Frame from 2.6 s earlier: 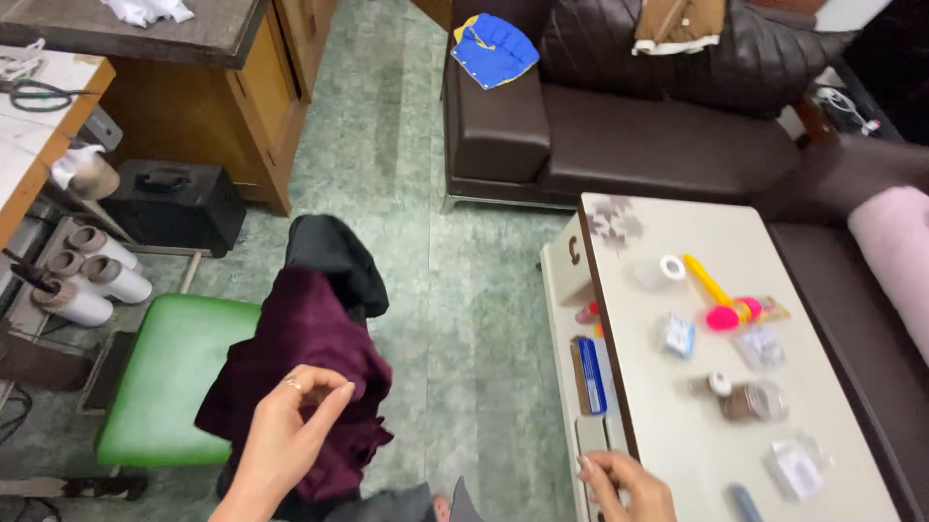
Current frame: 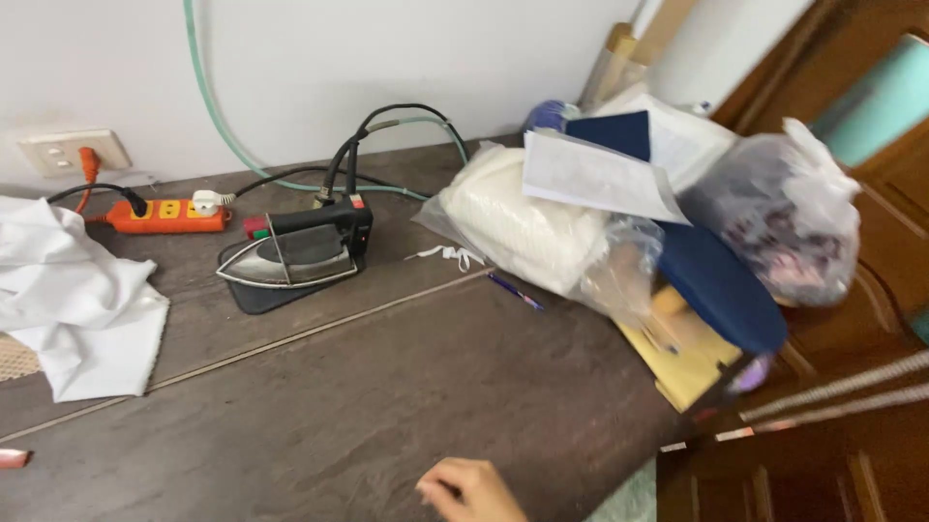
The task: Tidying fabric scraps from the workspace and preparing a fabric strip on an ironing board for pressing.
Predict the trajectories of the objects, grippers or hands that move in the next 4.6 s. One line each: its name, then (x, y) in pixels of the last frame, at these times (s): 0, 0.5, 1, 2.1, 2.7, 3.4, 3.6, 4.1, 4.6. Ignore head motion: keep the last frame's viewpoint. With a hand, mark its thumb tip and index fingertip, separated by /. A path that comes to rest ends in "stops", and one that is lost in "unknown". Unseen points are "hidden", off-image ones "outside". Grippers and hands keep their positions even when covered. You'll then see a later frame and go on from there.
small white fabric scrap: (454, 257) (454, 257) (427, 263) outside hidden hidden hidden hidden hidden
right hand: (421, 482)/(422, 492) (460, 303)/(459, 296) (436, 267)/(430, 266) outside unknown

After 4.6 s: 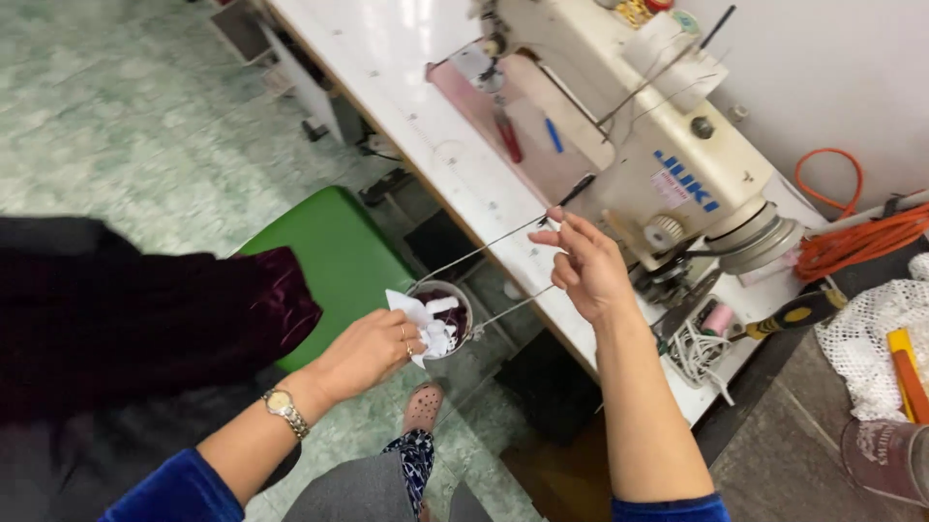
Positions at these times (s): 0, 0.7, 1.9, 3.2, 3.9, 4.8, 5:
translucent plastic cup with string handle: (438, 319) (237, 489) outside (201, 26) (308, 46) (330, 66) (318, 66)
bunch of white and maroon fabric scraps: (431, 322) outside outside outside (305, 38) hidden hidden
left hand: (420, 354)/(404, 363) outside outside outside (109, 152)/(128, 154) (108, 114)/(128, 123) (100, 97)/(121, 107)
right hand: (561, 228)/(551, 212) (265, 422)/(251, 387) outside (227, 14)/(213, 23) (319, 26)/(331, 47) (360, 66)/(368, 59) (350, 66)/(350, 69)

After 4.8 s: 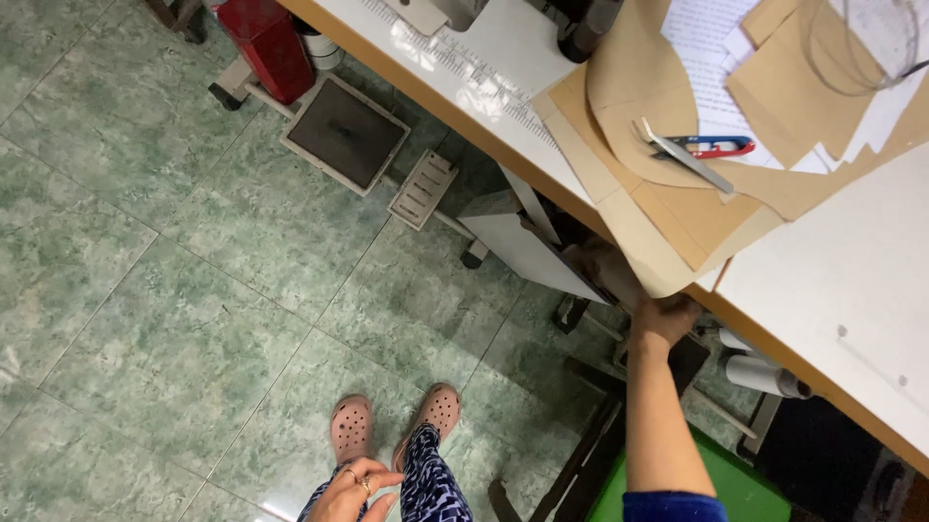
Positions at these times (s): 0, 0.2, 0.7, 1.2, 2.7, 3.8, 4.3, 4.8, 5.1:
translucent plastic cup with string handle: (617, 273) (619, 290) (636, 314) (679, 465) outside outside outside outside outside
beige paper scrap: hidden hidden hidden (647, 438) outside hidden hidden hidden hidden
left hand: (394, 492)/(408, 477) (393, 490)/(406, 474) (423, 488)/(433, 475) (539, 520)/(544, 487) outside (573, 303)/(563, 297) outside outside outside
right hand: (697, 287)/(696, 267) (701, 303)/(704, 309) (683, 316)/(678, 323) (740, 504)/(671, 447) outside outside outside unknown

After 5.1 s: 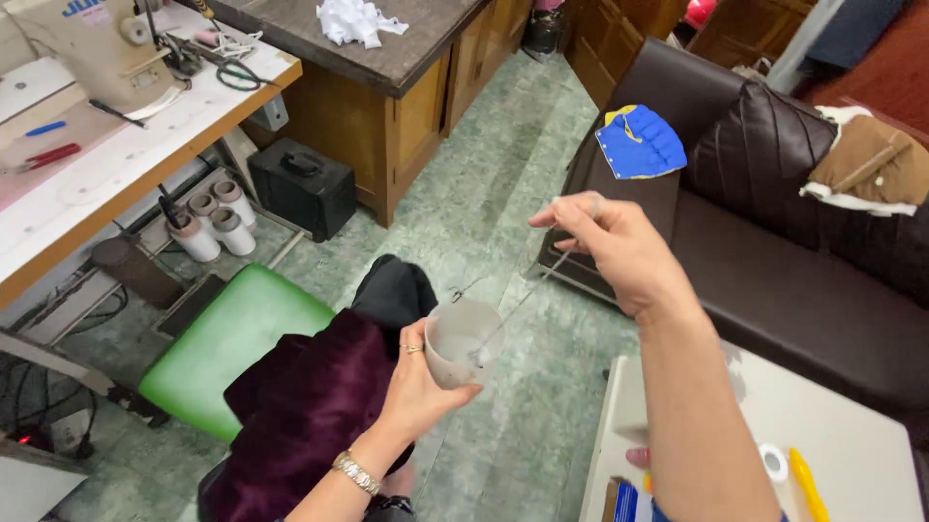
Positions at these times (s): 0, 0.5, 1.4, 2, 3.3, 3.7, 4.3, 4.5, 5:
translucent plastic cup with string handle: (463, 342) (489, 147) (329, 65) (257, 45) hidden hidden (293, 53) (293, 53) hidden
left hand: (476, 389)/(434, 323) (484, 192)/(475, 173) (293, 91)/(304, 94) (204, 60)/(198, 65) (219, 141)/(209, 142) (240, 123)/(210, 111) (402, 20)/(395, 2) (415, 11)/(411, 0) outside
right hand: (554, 206)/(534, 231) (462, 142)/(463, 172) (326, 54)/(331, 70) (331, 15)/(336, 35) (304, 9)/(309, 25) (359, 22)/(359, 35) outside/(459, 11) outside/(464, 3) outside

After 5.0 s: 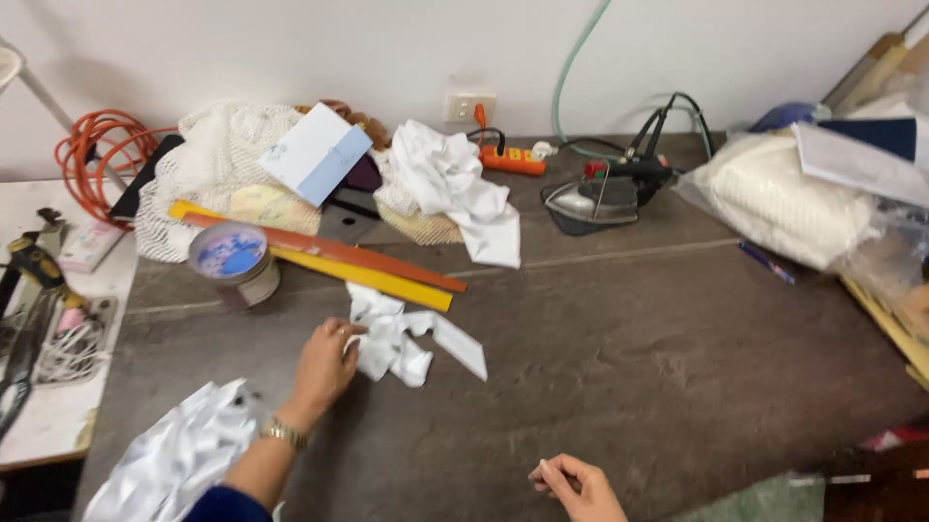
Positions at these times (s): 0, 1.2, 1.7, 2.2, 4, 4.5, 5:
navy blue sleeve ironing board: outside outside outside outside outside outside (917, 303)
right hand: (545, 462)/(532, 480) (690, 328)/(683, 340) (842, 324)/(823, 331) (908, 333)/(888, 337) unknown

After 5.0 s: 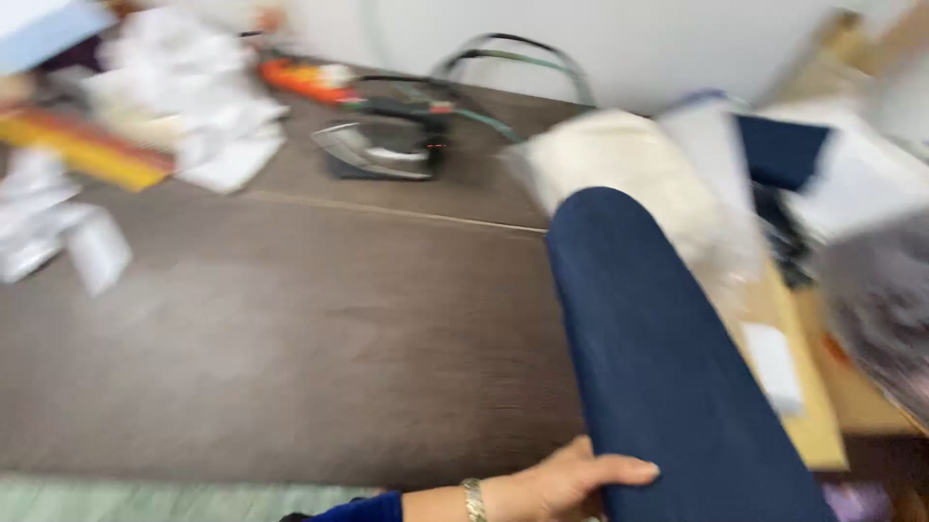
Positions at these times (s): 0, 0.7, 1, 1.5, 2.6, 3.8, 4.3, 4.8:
navy blue sleeve ironing board: (675, 370) (163, 356) (151, 323) (80, 290) stops
long white fabric strip with blue line: (61, 239) (61, 239) (61, 239) (61, 239) (225, 207) (116, 354) (146, 331) (129, 326)
left hand: (646, 475)/(667, 449) (99, 388)/(130, 370) (85, 353)/(127, 338) outside/(6, 225) (158, 190)/(172, 184) outside (108, 297)/(101, 265) (105, 302)/(95, 299)
right hand: (741, 475)/(717, 468) (351, 284)/(359, 312) (308, 238)/(319, 271) (226, 207)/(240, 226) (201, 195)/(202, 189) (265, 264)/(273, 267) (329, 242)/(323, 241) (320, 291)/(323, 274)

